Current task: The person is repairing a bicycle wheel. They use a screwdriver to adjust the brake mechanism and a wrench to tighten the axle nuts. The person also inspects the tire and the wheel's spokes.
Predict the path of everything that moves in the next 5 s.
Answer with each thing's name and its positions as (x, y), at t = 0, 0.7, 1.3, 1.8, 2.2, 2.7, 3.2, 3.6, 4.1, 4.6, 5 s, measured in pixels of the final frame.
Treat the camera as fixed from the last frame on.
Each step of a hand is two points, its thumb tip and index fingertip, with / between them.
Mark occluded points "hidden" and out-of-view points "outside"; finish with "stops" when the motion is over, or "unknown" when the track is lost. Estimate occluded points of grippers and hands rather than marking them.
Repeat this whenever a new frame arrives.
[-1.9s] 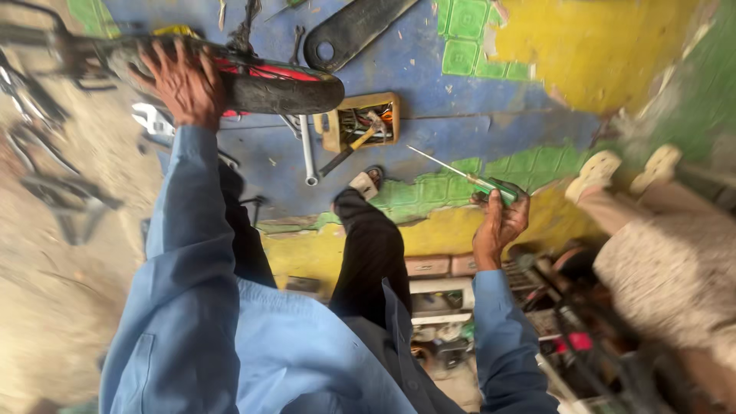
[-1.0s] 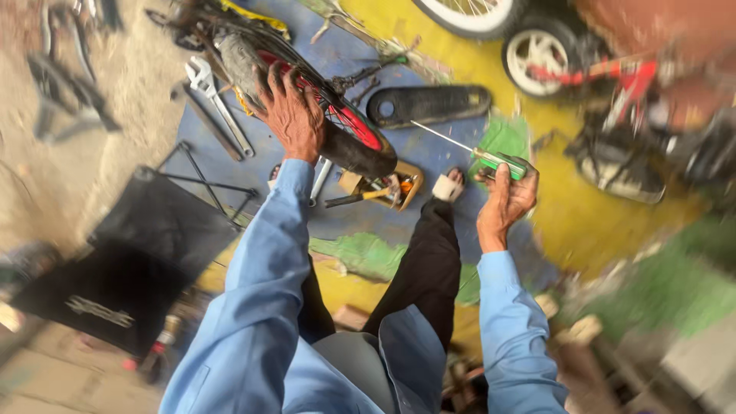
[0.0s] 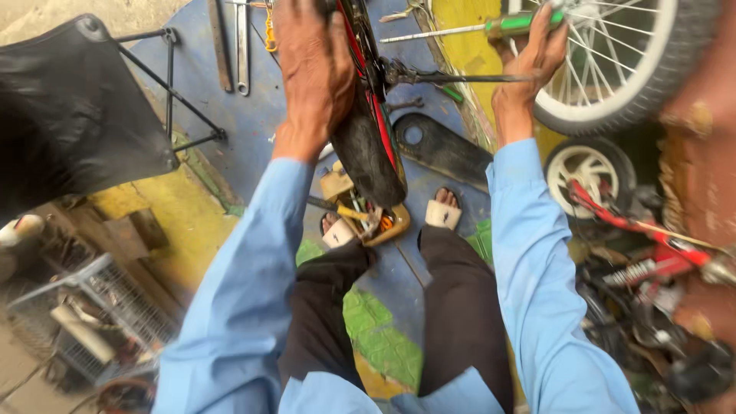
long screwdriver with light green handle: (485, 29) outside outside outside outside outside outside outside outside outside outside
left hand: (334, 21)/outside (307, 68)/(307, 47) (302, 52)/(315, 34) (295, 46)/(314, 30) (286, 39)/(307, 21) (287, 34)/(294, 7) (299, 46)/(314, 28) (286, 37)/(295, 16) (284, 33)/(298, 13) (280, 25)/(295, 5) (276, 19)/outside
right hand: (547, 15)/(540, 9) outside outside unknown

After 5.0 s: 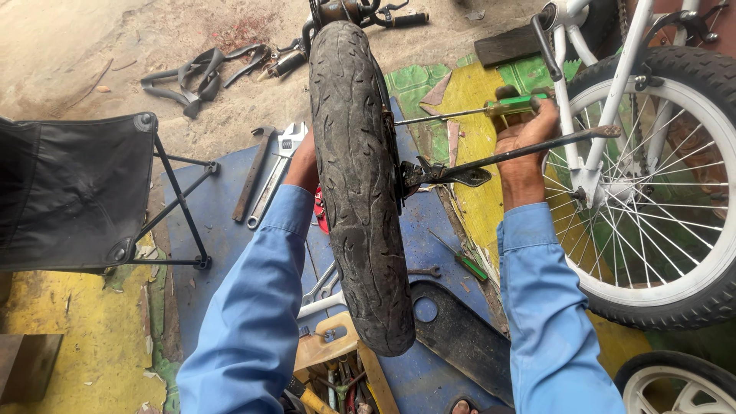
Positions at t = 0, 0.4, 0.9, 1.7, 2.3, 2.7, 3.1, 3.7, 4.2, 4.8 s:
left hand: (334, 110)/(352, 111) (338, 106)/(356, 101) (343, 105)/(359, 97) (346, 103)/(359, 95) (342, 102)/(356, 96) (346, 104)/(355, 94) (350, 105)/(357, 95) (359, 108)/(362, 91) (347, 99)/(365, 96) (342, 98)/(357, 93)
right hand: (537, 90)/(533, 86) (527, 91)/(529, 91) (519, 90)/(526, 88) (478, 91)/(518, 81) (479, 106)/(482, 100) (484, 99)/(483, 101) (482, 105)/(483, 105) (476, 106)/(480, 107) (482, 104)/(479, 102) (485, 99)/(486, 96)

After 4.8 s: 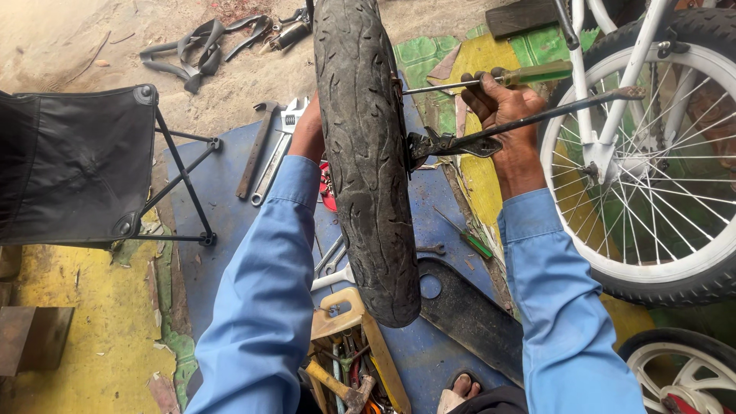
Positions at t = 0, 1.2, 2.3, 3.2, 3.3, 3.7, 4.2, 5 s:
long screwdriver with light green handle: (495, 79) (489, 86) (437, 232) (415, 232) stops
screwdriver with dark green handle: (465, 235) (465, 235) (452, 223) (475, 87) (476, 83) (489, 88) (481, 86) (478, 69)
left hand: (345, 75)/(359, 71) (334, 75)/(349, 69) (323, 92)/(340, 87) (350, 80)/(365, 72) (351, 80)/(366, 72) (354, 75)/(369, 69) stops
right hand: (490, 75)/(491, 71) (484, 80)/(482, 82) (436, 231)/(437, 226) (476, 98)/(482, 95) (485, 89)/(489, 83) (506, 86)/(511, 81) (501, 80)/(503, 81) (511, 49)/(513, 53)

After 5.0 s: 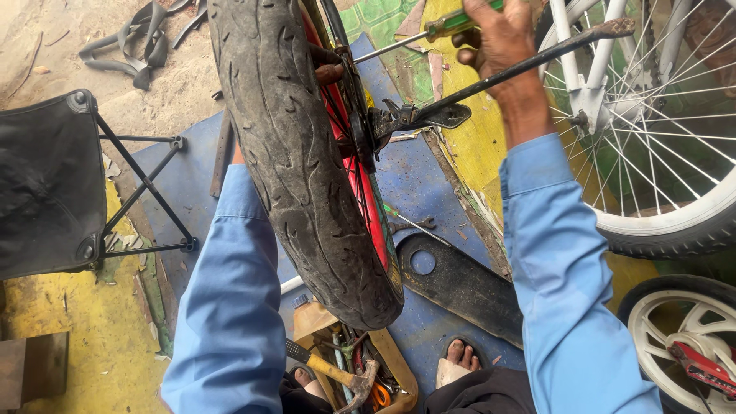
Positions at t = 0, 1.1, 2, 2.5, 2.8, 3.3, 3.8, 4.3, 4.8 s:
screwdriver with dark green handle: (430, 31) (434, 41) (416, 42) (422, 46) (426, 42) (426, 50) stops
left hand: (300, 59)/(319, 50) (278, 70)/(302, 64) (275, 88)/(291, 81) (275, 86)/(290, 81) (272, 87)/(288, 81) (271, 87)/(289, 82) (271, 85)/(288, 82) (272, 88)/(293, 86) (275, 89)/(295, 87)
right hand: outside/(475, 1) (461, 49)/(458, 36) (423, 57)/(426, 26) (423, 59)/(422, 31) (424, 58)/(423, 26) (413, 57)/(424, 44) (397, 60)/(402, 48) (386, 58)/(390, 51) (379, 71)/(392, 54)

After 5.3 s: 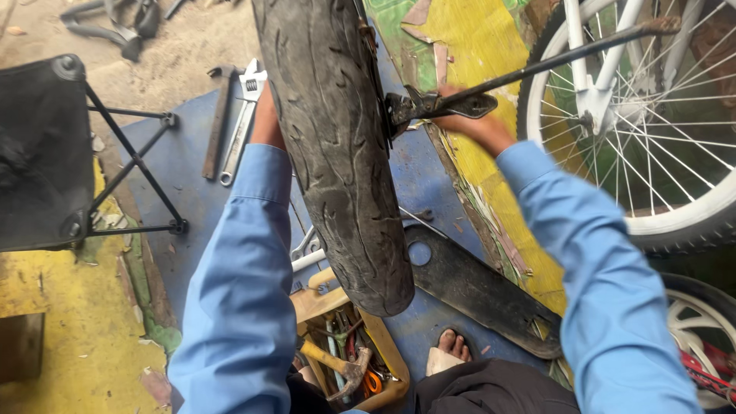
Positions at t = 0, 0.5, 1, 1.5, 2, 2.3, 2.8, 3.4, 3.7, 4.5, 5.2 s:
screwdriver with dark green handle: (436, 146) (430, 200) stops
left hand: (286, 63)/(307, 58) (280, 70)/(302, 70) (281, 68)/(301, 67) (280, 66)/(299, 66) (275, 65)/(297, 64) (275, 67)/(297, 69) (276, 64)/(300, 67) (272, 68)/(292, 67) (277, 68)/(294, 64) (315, 33)/(322, 21) (292, 68)/(296, 52)
right hand: (420, 99)/(431, 104) (407, 53)/(408, 66) (376, 37)/(383, 53) (376, 46)/(376, 42) (380, 42)/(379, 43) (377, 45)/(377, 40) (379, 40)/(379, 43) (375, 43)/(376, 39) (378, 44)/(379, 38) (371, 57)/(380, 44) (394, 29)/(391, 30)

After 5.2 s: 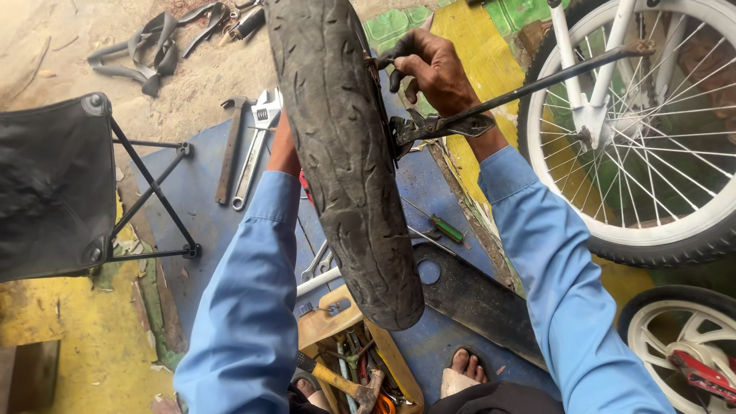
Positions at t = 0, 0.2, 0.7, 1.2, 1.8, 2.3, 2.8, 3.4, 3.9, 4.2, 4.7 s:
small metal screw: (378, 61) (381, 59) (386, 18) (388, 44) (379, 61) (374, 62) (372, 63) (369, 59) (370, 56) hidden hidden
left hand: (305, 98)/(308, 83) (295, 101)/(313, 100) (301, 103)/(315, 97) (298, 107)/(314, 107) (299, 110)/(312, 108) (299, 111)/(312, 110) (299, 111)/(313, 111) stops
right hand: (398, 62)/(395, 64) (395, 57)/(393, 60) (416, 8)/(410, 14) (396, 43)/(398, 47) (383, 62)/(390, 55) (372, 68)/(390, 59) (375, 67)/(380, 62) (378, 62)/(377, 60) (380, 63)/(380, 51) (376, 58)/(386, 57) (377, 57)/(384, 54)

